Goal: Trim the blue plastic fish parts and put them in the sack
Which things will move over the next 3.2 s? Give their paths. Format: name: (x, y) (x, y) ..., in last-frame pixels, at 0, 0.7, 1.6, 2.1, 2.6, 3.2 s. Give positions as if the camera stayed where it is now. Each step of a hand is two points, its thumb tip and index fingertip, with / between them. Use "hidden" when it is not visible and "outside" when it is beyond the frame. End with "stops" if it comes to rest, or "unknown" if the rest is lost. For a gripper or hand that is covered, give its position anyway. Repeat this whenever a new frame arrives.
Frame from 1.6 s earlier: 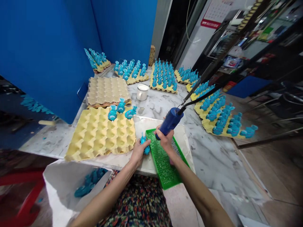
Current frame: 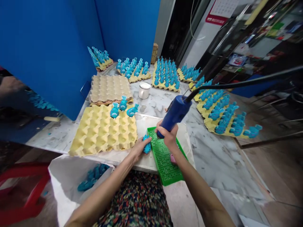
blue corded electric tool: (174, 115) (174, 121) (180, 131) (171, 133) (171, 135) (170, 115)
blue plastic fish: (147, 144) (146, 145) (146, 143) (141, 156) (135, 173) hidden
right hand: (157, 128)/(159, 128) (160, 127)/(163, 126) (154, 141)/(155, 137) (149, 143)/(156, 133) (146, 157)/(144, 145) (156, 125)/(158, 125)

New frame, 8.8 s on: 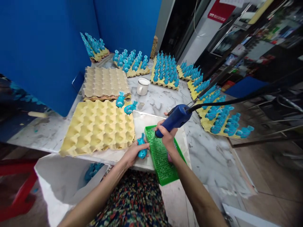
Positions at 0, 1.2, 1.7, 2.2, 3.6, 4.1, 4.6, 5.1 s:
blue corded electric tool: (174, 120) (191, 135) (177, 131) (172, 126) hidden hidden (183, 126) (177, 118)
blue plastic fish: (142, 149) (145, 142) (146, 141) (144, 145) (145, 143) (145, 151) hidden hidden
left hand: (151, 144)/(148, 144) (149, 136)/(146, 136) (150, 135)/(148, 136) (150, 138)/(147, 139) (150, 136)/(148, 135) (152, 143)/(152, 145) (113, 169)/(113, 162) (134, 109)/(129, 106)
right hand: (159, 125)/(162, 121) (163, 140)/(164, 137) (155, 140)/(156, 138) (157, 132)/(161, 126) unknown

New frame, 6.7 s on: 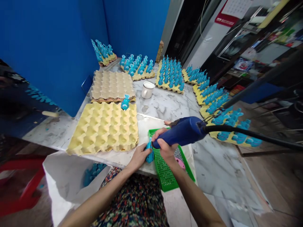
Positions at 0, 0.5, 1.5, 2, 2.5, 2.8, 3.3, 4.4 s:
blue corded electric tool: (181, 132) (177, 130) (183, 131) (192, 139) (187, 128) (183, 121) (181, 129) (190, 140)
blue plastic fish: (150, 153) (147, 155) (147, 147) (148, 146) (149, 144) (149, 146) (148, 147) (148, 144)
left hand: (151, 149)/(150, 151) (150, 149)/(148, 152) (153, 141)/(149, 143) unknown
right hand: (157, 139)/(160, 132) (155, 139)/(154, 136) (165, 135)/(171, 127) (165, 145)/(170, 131) unknown

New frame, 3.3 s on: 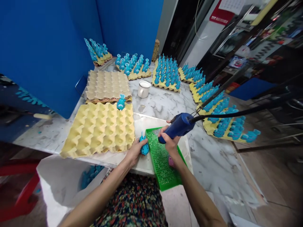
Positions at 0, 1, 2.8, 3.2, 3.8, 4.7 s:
blue corded electric tool: (177, 127) (185, 138) (171, 140) (178, 132) (174, 119) (173, 125)
blue plastic fish: (144, 146) (144, 144) (144, 159) (101, 179) hidden hidden
blue plastic fish: (121, 103) (121, 103) (121, 103) (121, 103) (122, 101) (145, 148)
left hand: (149, 138)/(146, 142) (149, 137)/(147, 138) (151, 147)/(152, 151) (92, 199)/(100, 183) (125, 105)/(120, 102) (151, 145)/(149, 144)
right hand: (162, 132)/(167, 125) (155, 144)/(157, 139) (148, 161)/(142, 151) (159, 142)/(163, 122) (160, 126)/(163, 117) (159, 128)/(164, 122)

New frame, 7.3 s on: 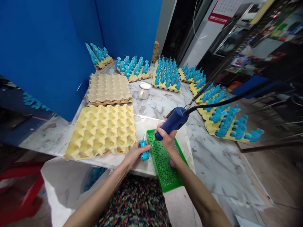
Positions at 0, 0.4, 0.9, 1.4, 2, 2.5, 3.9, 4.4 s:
blue corded electric tool: (172, 122) (172, 125) (187, 129) (177, 131) (174, 123) (172, 130) (172, 140) (173, 122)
blue plastic fish: (144, 151) (143, 147) (145, 145) (146, 143) (147, 148) (144, 147) hidden hidden
right hand: (158, 128)/(160, 130) (158, 130)/(162, 125) (164, 138)/(170, 123) (156, 141)/(161, 132) (157, 134)/(160, 127) (156, 136)/(162, 128) (149, 161)/(146, 157) (154, 135)/(158, 124)

